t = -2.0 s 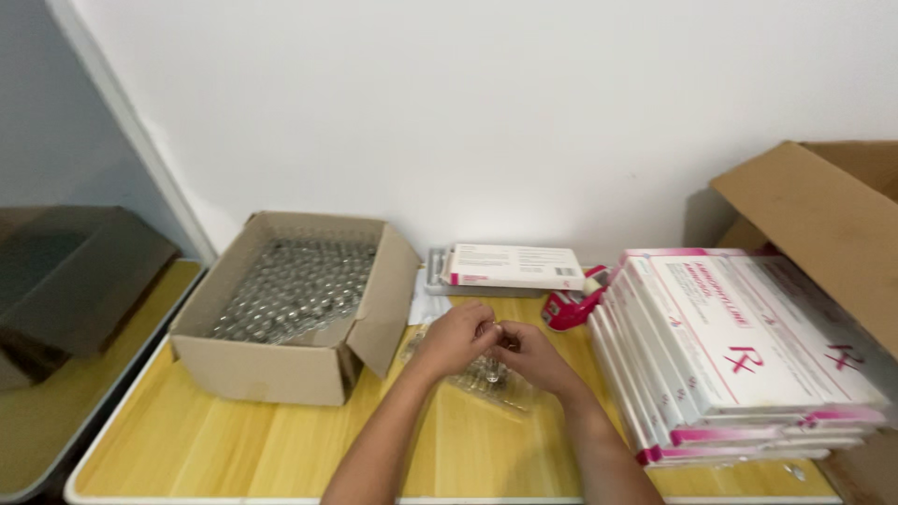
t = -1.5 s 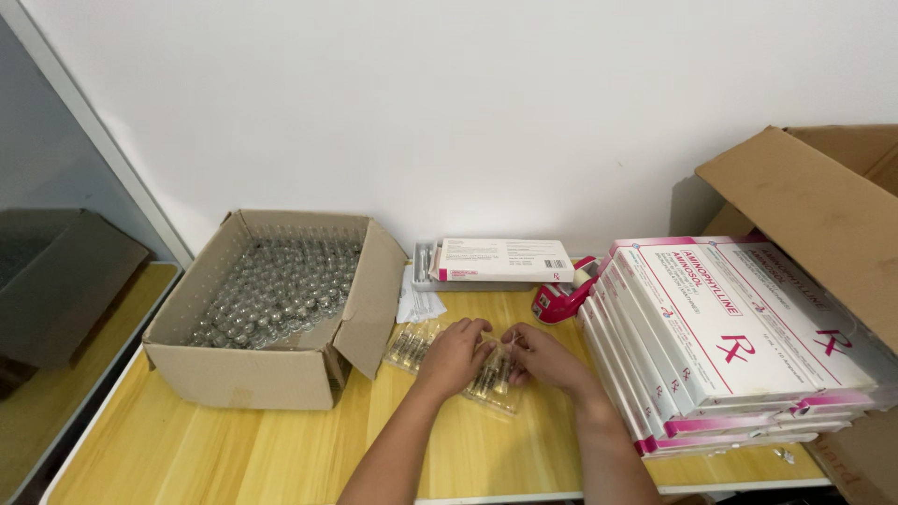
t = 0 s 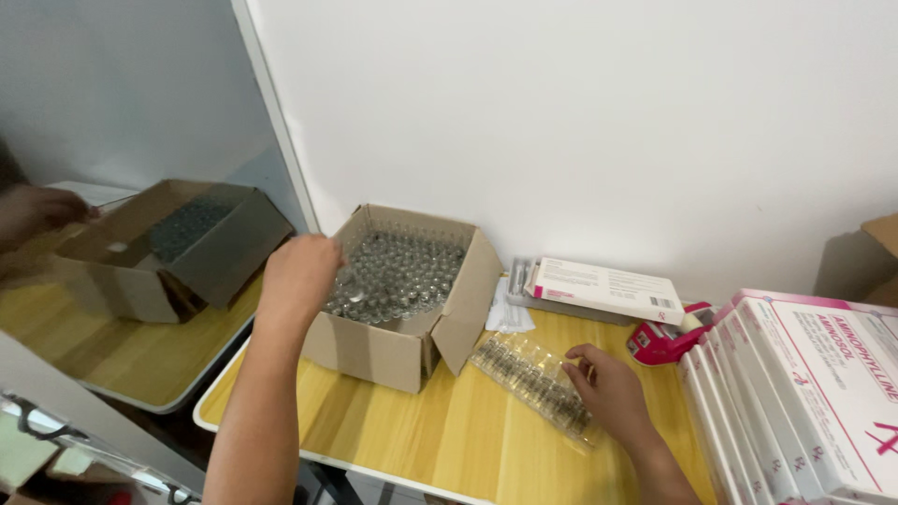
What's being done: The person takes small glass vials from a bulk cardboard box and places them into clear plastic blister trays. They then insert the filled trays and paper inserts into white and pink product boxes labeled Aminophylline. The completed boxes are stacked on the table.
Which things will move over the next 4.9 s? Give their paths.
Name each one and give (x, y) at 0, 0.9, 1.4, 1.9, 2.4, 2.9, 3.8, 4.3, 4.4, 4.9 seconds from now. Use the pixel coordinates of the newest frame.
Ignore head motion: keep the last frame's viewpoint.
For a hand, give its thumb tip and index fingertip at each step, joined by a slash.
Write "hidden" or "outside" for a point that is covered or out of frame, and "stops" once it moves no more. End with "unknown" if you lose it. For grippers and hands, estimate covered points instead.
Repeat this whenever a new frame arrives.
clear blister tray with vials: (537, 386) (572, 372) (571, 372) (572, 368) (584, 383) (587, 385) (602, 386) stops
folded white paper insert: (508, 311) (508, 311) (508, 311) (508, 311) (513, 315) (510, 317) (571, 323) (603, 352) (613, 372) (621, 366)
small glass vial: (341, 262) (587, 382) hidden hidden hidden hidden hidden hidden hidden hidden
left hand: (338, 263)/(328, 264) (597, 367)/(593, 350) (594, 363)/(587, 349) (500, 314)/(508, 305) (508, 307)/(508, 318) (501, 318)/(502, 320) (577, 305)/(566, 296) (607, 323)/(587, 321) (596, 317)/(580, 317) (575, 300)/(576, 307)
right hand: (564, 367)/(570, 358) (616, 391)/(622, 376) (620, 401)/(632, 367) (573, 383)/(574, 344) (602, 433)/(586, 384) (602, 432)/(589, 385) (573, 361)/(592, 327) (638, 334)/(613, 334) (658, 331)/(631, 332) (643, 338)/(634, 329)

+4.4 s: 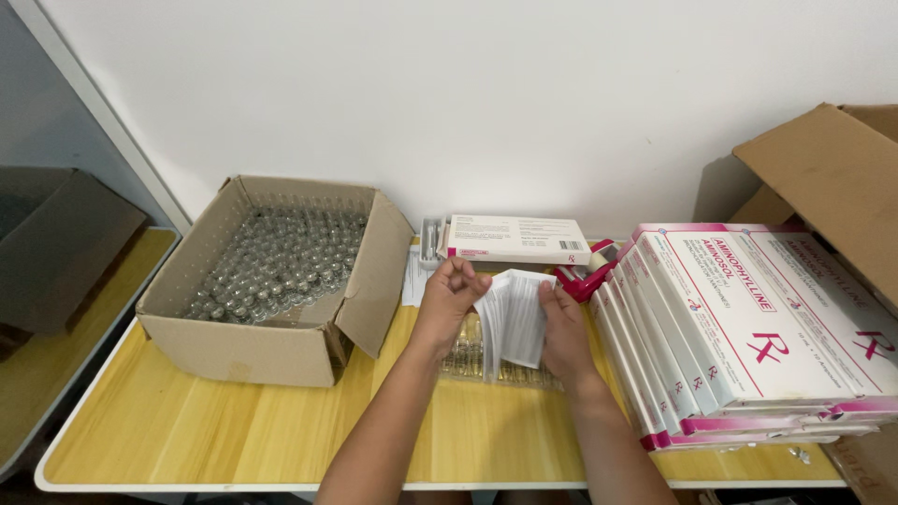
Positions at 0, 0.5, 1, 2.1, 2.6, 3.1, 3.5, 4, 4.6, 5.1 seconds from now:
cardboard box of glass vials: (269, 276) (269, 276) (269, 276) (180, 298) (159, 299) (164, 309) stops
folded white paper insert: (515, 323) (523, 316) (491, 357) (438, 376) (438, 380) (456, 378) (442, 384) (457, 420) outside outside
white and pink Aminophylline box: (518, 238) (518, 238) (518, 238) (518, 238) (518, 238) (497, 252) (398, 290) (443, 404) (400, 401) (330, 429)
left hand: (487, 277)/(471, 279) (464, 262)/(465, 269) (464, 273)/(452, 265) (345, 296)/(340, 286) (323, 292)/(312, 283) (436, 253)/(443, 237) (306, 242)/(321, 227) (368, 308)/(389, 291) (449, 352)/(377, 244) (405, 399)/(407, 300)
right hand: (548, 281)/(524, 285) (534, 290)/(526, 282) (472, 350)/(482, 327) (458, 424)/(440, 351) (460, 423)/(437, 353) (470, 422)/(444, 352) (452, 373)/(460, 308) (465, 335)/(461, 292) (417, 374)/(439, 338) (440, 359)/(432, 349)

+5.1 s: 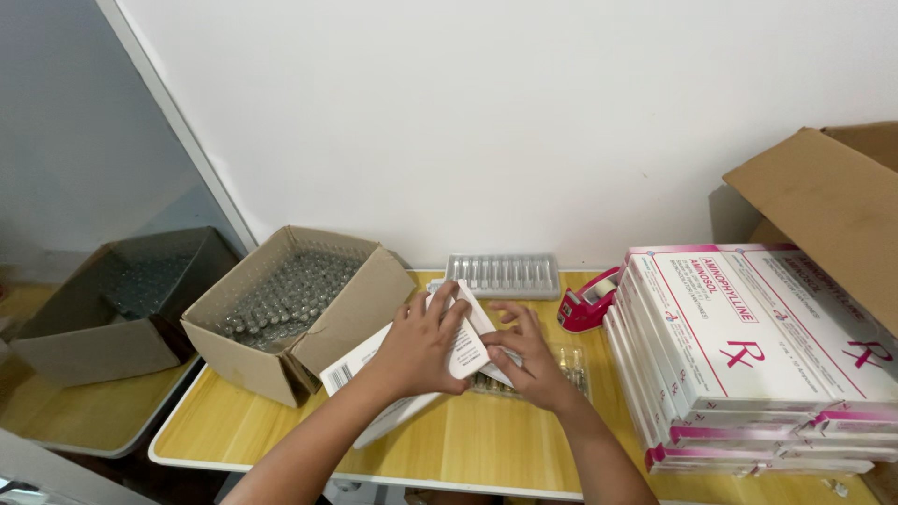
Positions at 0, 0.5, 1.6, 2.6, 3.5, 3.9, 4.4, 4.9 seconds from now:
clear blister tray with vials: (526, 373) (526, 373) (526, 373) (512, 369) (508, 380) (492, 368) hidden hidden
folded white paper insert: (497, 370) (497, 370) (497, 370) (489, 355) (475, 390) (486, 378) hidden hidden
white and pink Aminophylline box: (404, 365) (417, 371) (389, 377) (369, 408) (389, 410) (390, 407) (407, 403) (423, 377)
left hand: (461, 387)/(460, 304) (458, 378)/(443, 301) (465, 389)/(462, 331) (445, 419)/(439, 358) (463, 434)/(471, 354) (463, 430)/(470, 350) (478, 422)/(481, 345) (496, 382)/(485, 305)
right hand: (489, 354)/(483, 346) (489, 352)/(480, 344) (493, 344)/(489, 323) (504, 405)/(486, 360) (495, 433)/(464, 388) (509, 363)/(529, 320) (493, 357)/(490, 335) (501, 332)/(509, 305)

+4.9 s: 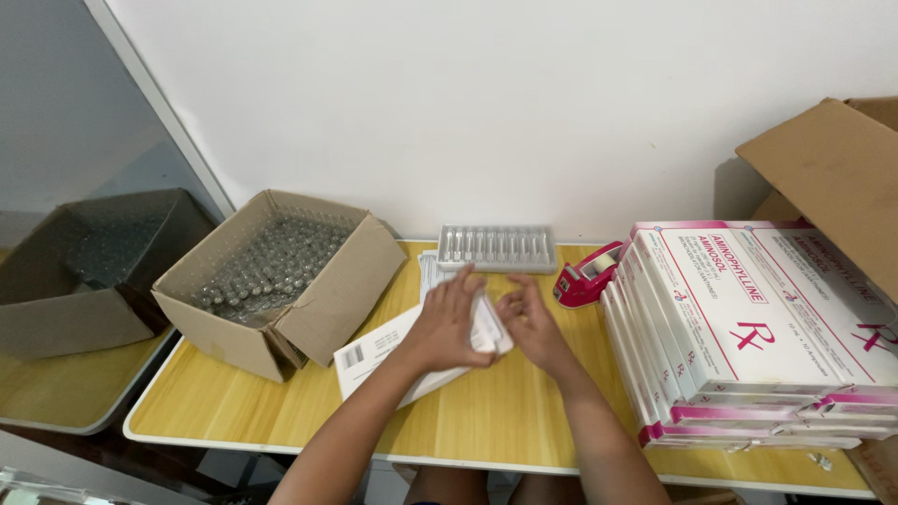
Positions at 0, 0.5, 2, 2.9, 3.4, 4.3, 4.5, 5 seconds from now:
white and pink Aminophylline box: (418, 351) (466, 288) (472, 290) stops
left hand: (492, 356)/(482, 277) (504, 270)/(441, 226) (509, 273)/(434, 229) (511, 283)/(460, 237) (508, 279)/(454, 241) (509, 279)/(450, 240) stops
right hand: (499, 305)/(506, 278) (524, 292)/(519, 274) (484, 245)/(479, 237) (487, 244)/(477, 235) (475, 250)/(470, 238) (479, 249)/(489, 245) (474, 246)/(472, 236) (509, 260)/(508, 256)

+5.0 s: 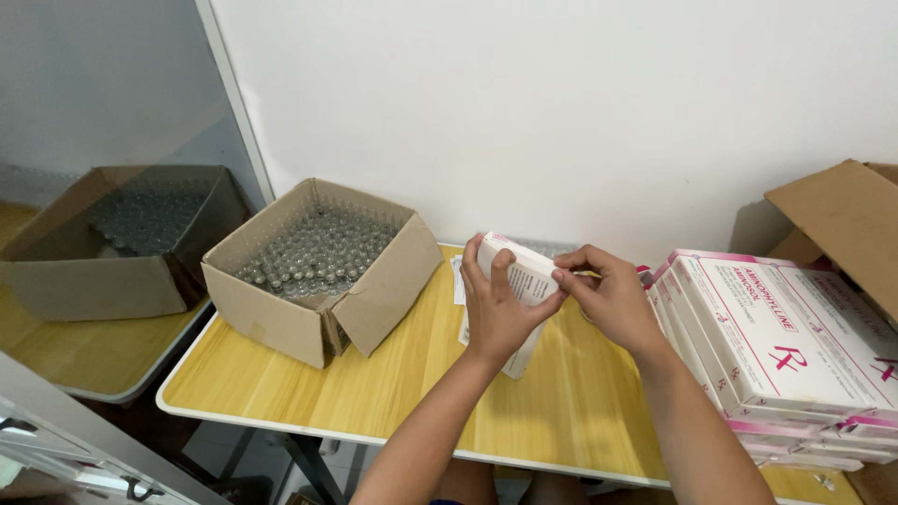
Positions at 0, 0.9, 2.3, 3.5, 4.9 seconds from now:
white and pink Aminophylline box: (512, 300) (504, 302) (807, 328) (843, 328) (843, 328)
left hand: (565, 288)/(509, 247) (539, 299)/(491, 251) (827, 322)/(833, 286) outside (548, 217)/(563, 219)
right hand: (560, 273)/(557, 269) (520, 368)/(532, 337) outside outside (614, 269)/(630, 247)

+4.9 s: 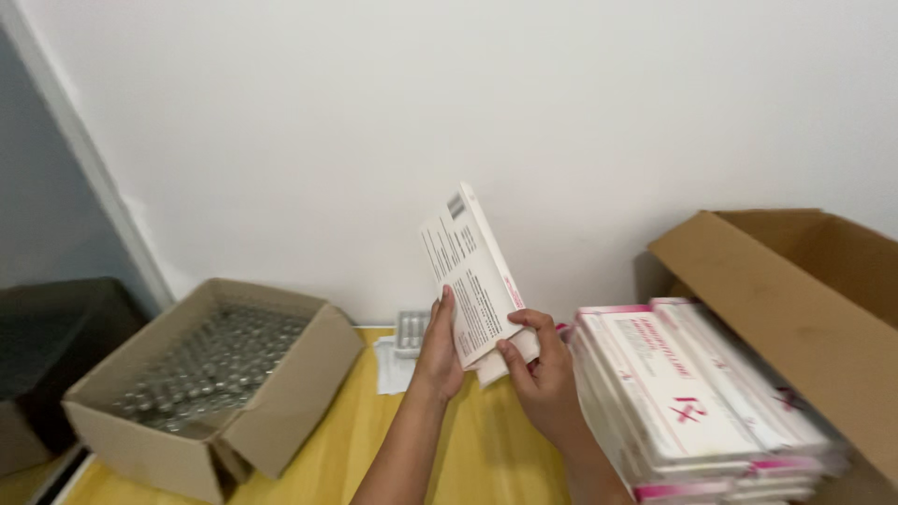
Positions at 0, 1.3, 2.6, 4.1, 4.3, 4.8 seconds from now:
white and pink Aminophylline box: (474, 283) (369, 443) (380, 435) (409, 329) stops
empty clear blister tray: (413, 331) (436, 328) (465, 286) (402, 389) (400, 424) (393, 444)
left hand: (444, 294)/(464, 290) outside/(393, 412) (435, 475)/(441, 381) (348, 383)/(329, 370) (330, 401)/(312, 374) (209, 356)/(211, 348)
right hand: (505, 342)/(516, 319) (454, 353)/(451, 343) (502, 313)/(498, 314) (444, 356)/(446, 348) (434, 386)/(442, 384) (389, 410)/(389, 395)

